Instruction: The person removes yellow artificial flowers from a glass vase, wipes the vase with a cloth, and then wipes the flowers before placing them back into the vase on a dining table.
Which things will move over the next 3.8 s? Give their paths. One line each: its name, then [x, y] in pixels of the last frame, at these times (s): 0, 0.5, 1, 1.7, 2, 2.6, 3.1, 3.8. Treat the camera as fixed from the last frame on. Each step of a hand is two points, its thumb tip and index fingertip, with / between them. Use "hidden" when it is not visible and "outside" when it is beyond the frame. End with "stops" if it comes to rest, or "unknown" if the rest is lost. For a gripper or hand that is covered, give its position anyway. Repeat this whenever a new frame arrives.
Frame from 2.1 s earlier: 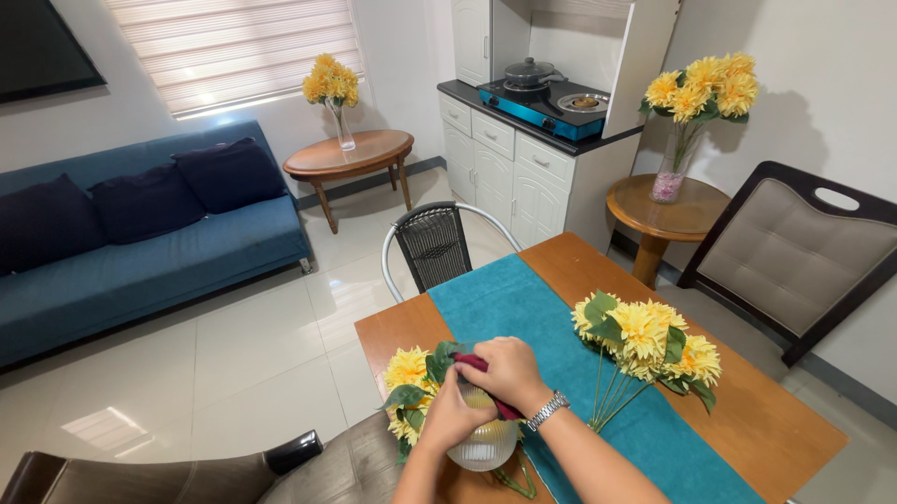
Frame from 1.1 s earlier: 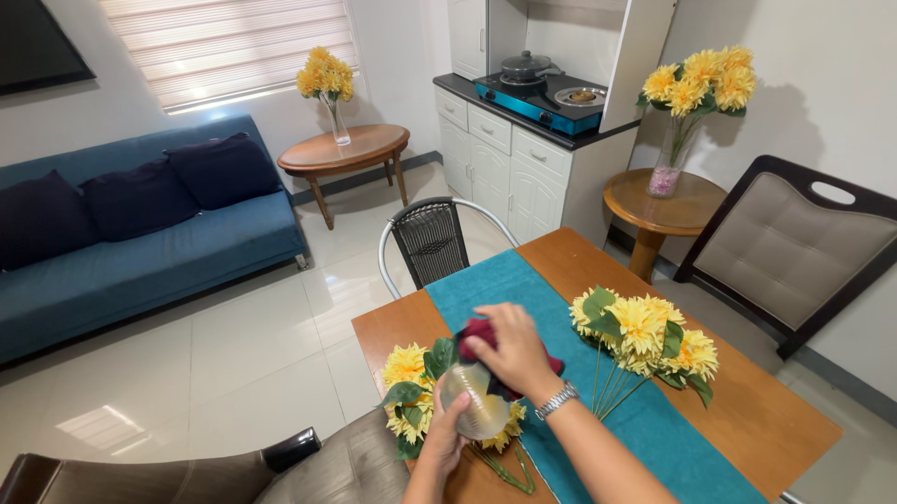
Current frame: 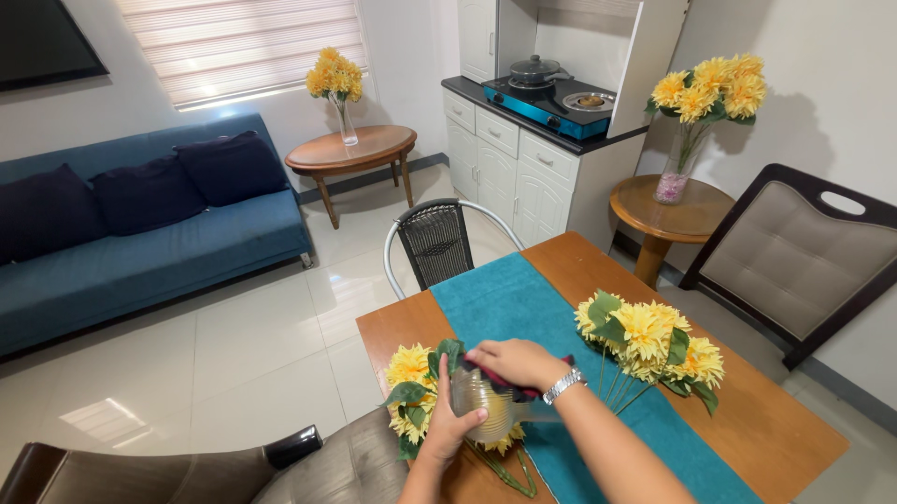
ribbed clear glass vase: [491, 405] [481, 398] [457, 385] [466, 392] [465, 389] [451, 386] [444, 383] [451, 384]
maroon and gray cloth: [505, 382] [540, 376] [531, 387] [529, 383] [535, 338] [504, 379] [495, 377] [504, 375]
left hand: [485, 412]/[444, 356] [450, 399]/[443, 365] [423, 387]/[425, 363] [424, 384]/[452, 388] [421, 385]/[445, 383] [418, 383]/[423, 369] [410, 377]/[430, 369] [418, 373]/[440, 368]
right hand: [474, 358]/[476, 360] [514, 346]/[504, 354] [501, 371]/[495, 362] [501, 372]/[507, 364] [527, 320]/[540, 308] [490, 397]/[483, 375] [480, 396]/[472, 374] [484, 391]/[477, 373]

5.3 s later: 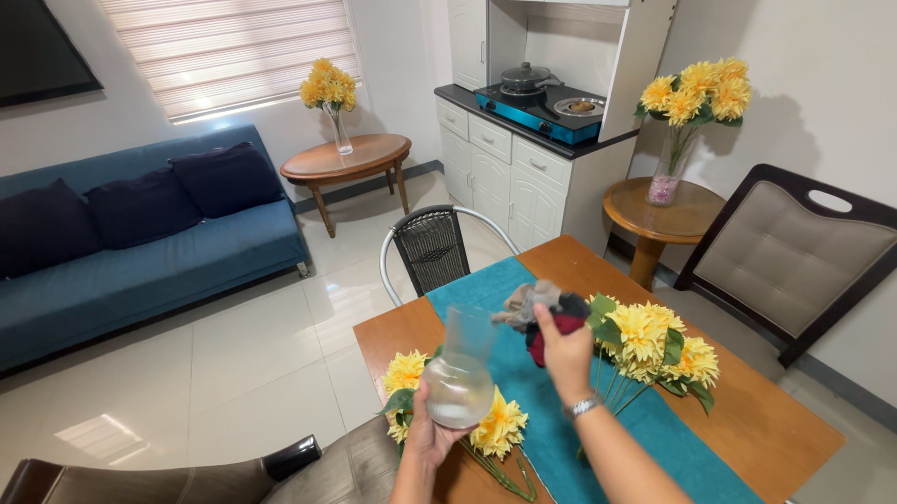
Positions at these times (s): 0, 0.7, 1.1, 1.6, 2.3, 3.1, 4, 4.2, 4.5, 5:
ribbed clear glass vase: [460, 375] [455, 367] [462, 367] [474, 377] [484, 374] [551, 350] [553, 361] stops
maroon and gray cloth: [544, 318] [479, 381] [493, 377] [513, 375] [533, 362] [571, 345] [567, 358] [575, 356] [579, 357] [542, 383]
bunch of yellow artificial flowers: [423, 406] [423, 406] [423, 406] [423, 406] [423, 406] [423, 406] [423, 406] [500, 339] [511, 326] [492, 343]
left hand: [419, 383]/[455, 378] [423, 376]/[456, 370] [427, 377]/[463, 371] [428, 377]/[480, 381] [449, 381]/[466, 370] [457, 418]/[457, 414] [470, 447]/[467, 453] [479, 450]/[480, 453] [481, 449]/[483, 442] [468, 441]/[454, 424]
right hand: [538, 311]/[538, 318] [483, 368]/[497, 334] [485, 373]/[496, 353] [494, 360]/[483, 346] [508, 354]/[521, 327] [551, 349]/[565, 336] [555, 363]/[572, 329] [568, 369]/[597, 330] [569, 366]/[588, 331] [535, 389]/[545, 356]

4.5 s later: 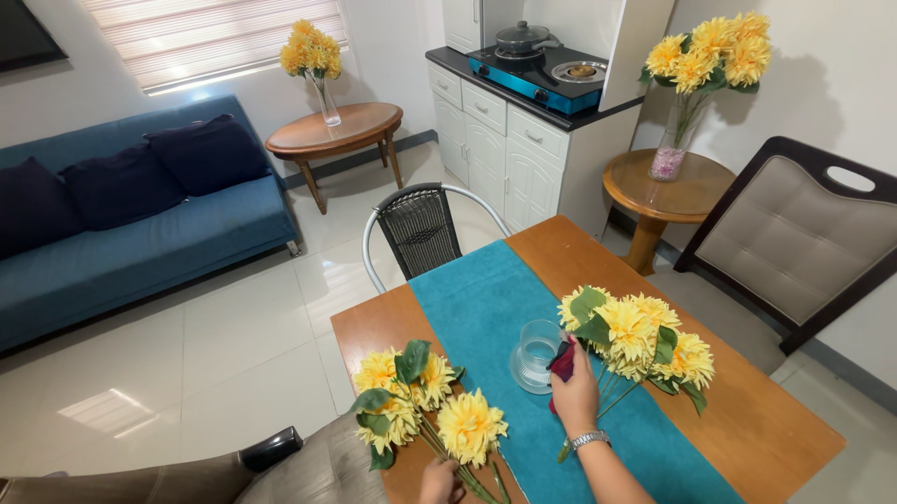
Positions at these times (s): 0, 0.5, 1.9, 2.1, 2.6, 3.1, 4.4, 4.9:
maroon and gray cloth: [562, 364] [520, 392] [413, 436] [412, 453] [387, 401] [396, 374] [419, 363] [411, 377]
bunch of yellow artificial flowers: [421, 405] [400, 412] [358, 355] [367, 331] [382, 332] [367, 320] [397, 305] [374, 306]
left hand: [458, 455]/[461, 446] [442, 449]/[429, 429] [408, 412]/[409, 397] [399, 414]/[392, 393] [390, 423]/[390, 394] [383, 418]/[379, 393] [407, 413]/[410, 396] [396, 408]/[408, 397]
right hand: [551, 374]/[573, 335] [513, 398]/[525, 361] [423, 453]/[410, 411] [414, 447]/[410, 412] [388, 405]/[395, 374] [390, 356]/[406, 329] [406, 351]/[415, 339] [409, 368]/[407, 355]

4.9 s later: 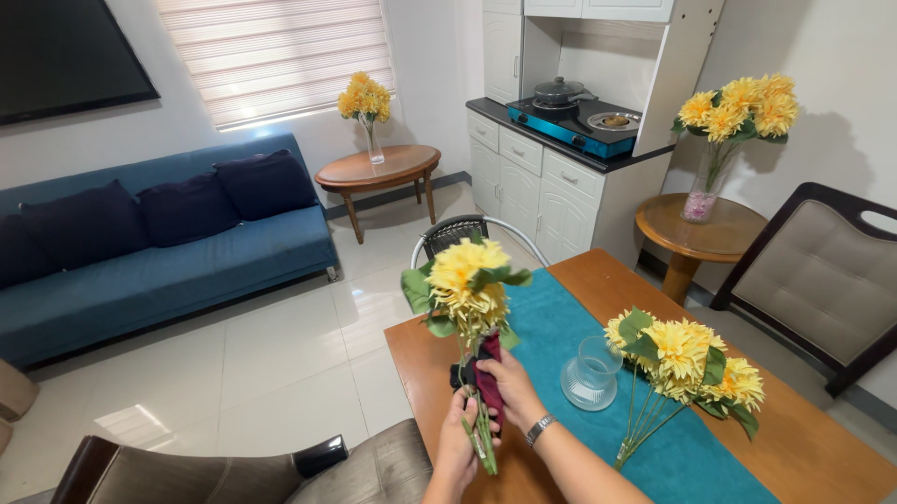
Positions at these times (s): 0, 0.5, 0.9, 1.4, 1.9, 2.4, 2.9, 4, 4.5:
maroon and gray cloth: [485, 370] [491, 367] [501, 358] [492, 380] [500, 359] [483, 380] [484, 382] [491, 385] [499, 381]
bunch of yellow artificial flowers: [468, 297] [476, 288] [489, 282] [473, 289] [483, 290] [483, 291] [477, 293] [465, 309] [481, 300]
left hand: [472, 397]/[480, 389] [493, 407]/[474, 385] [493, 414]/[474, 394] [483, 412]/[474, 395] [486, 413]/[477, 391] [486, 414]/[474, 386] [486, 416]/[479, 395] [472, 397]/[469, 396] [478, 393]/[473, 390]
right hand: [484, 361]/[481, 351] [488, 360]/[491, 344] [496, 327]/[503, 313] [479, 374]/[485, 363] [492, 342]/[499, 333] [474, 367]/[482, 352] [480, 361]/[477, 355] [487, 386]/[484, 373] [498, 349]/[494, 342]

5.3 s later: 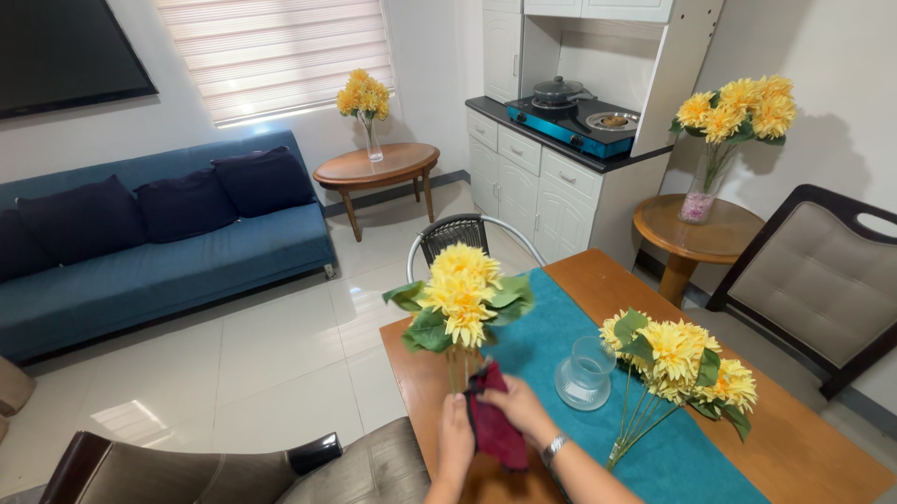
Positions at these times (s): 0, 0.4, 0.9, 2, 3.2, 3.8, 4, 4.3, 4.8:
maroon and gray cloth: [493, 414] [501, 393] [525, 388] [499, 343] [490, 372] [526, 363] [540, 353] [498, 359] [478, 388]
bunch of yellow artificial flowers: [461, 305] [492, 309] [460, 312] [450, 318] [454, 332] [458, 337] [453, 340] [450, 339] [460, 339]
left hand: [459, 393]/[465, 402] [479, 400]/[483, 414] [466, 402]/[469, 417] [466, 408]/[467, 420] [454, 385]/[450, 366] [437, 375]/[451, 375] [438, 377]/[431, 376] [465, 387]/[462, 391] [468, 399]/[464, 380]
right hand: [481, 396]/[476, 389] [494, 361]/[491, 352] [538, 359]/[530, 352] [483, 364]/[477, 320] [499, 372]/[481, 348] [528, 351]/[531, 325] [543, 338]/[552, 314] [505, 351]/[503, 319] [481, 403]/[458, 364]

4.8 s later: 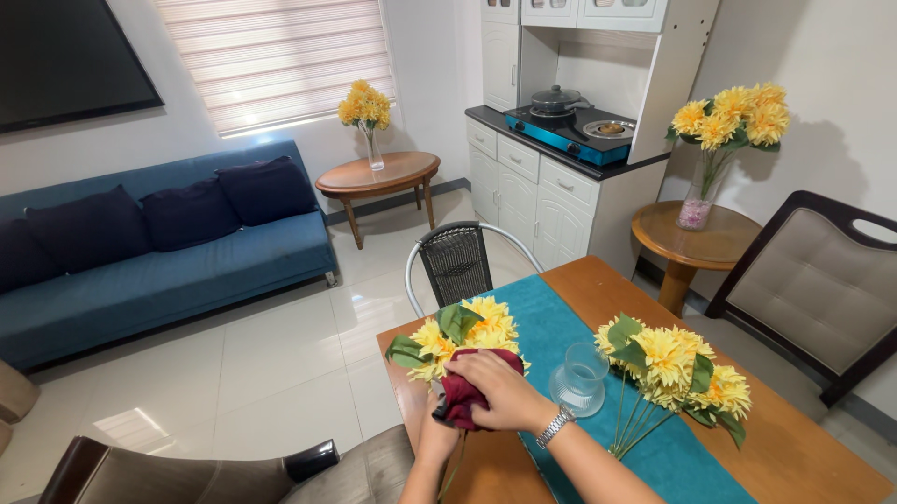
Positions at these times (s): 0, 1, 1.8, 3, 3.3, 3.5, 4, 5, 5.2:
maroon and gray cloth: [469, 391] [503, 365] [540, 346] [523, 358] [509, 345] [476, 359] [474, 366] [487, 364] [492, 363]
bunch of yellow artificial flowers: [455, 343] [454, 349] [454, 362] [449, 360] [456, 362] [477, 370] [482, 368] [461, 357] [453, 355]
left hand: [463, 402]/[459, 384] [445, 389]/[453, 388] [447, 401]/[446, 388] [437, 396]/[430, 381] [450, 402]/[444, 384] [468, 413]/[461, 398] [470, 404]/[465, 390] [457, 412]/[459, 403] [451, 411]/[453, 403]
right hand: [473, 406]/[450, 367] [500, 347]/[515, 315] [540, 326]/[549, 312] [526, 349]/[519, 333] [515, 337]/[513, 309] [492, 350]/[485, 302] [479, 360]/[471, 337] [483, 342]/[482, 329] [486, 349]/[482, 333]

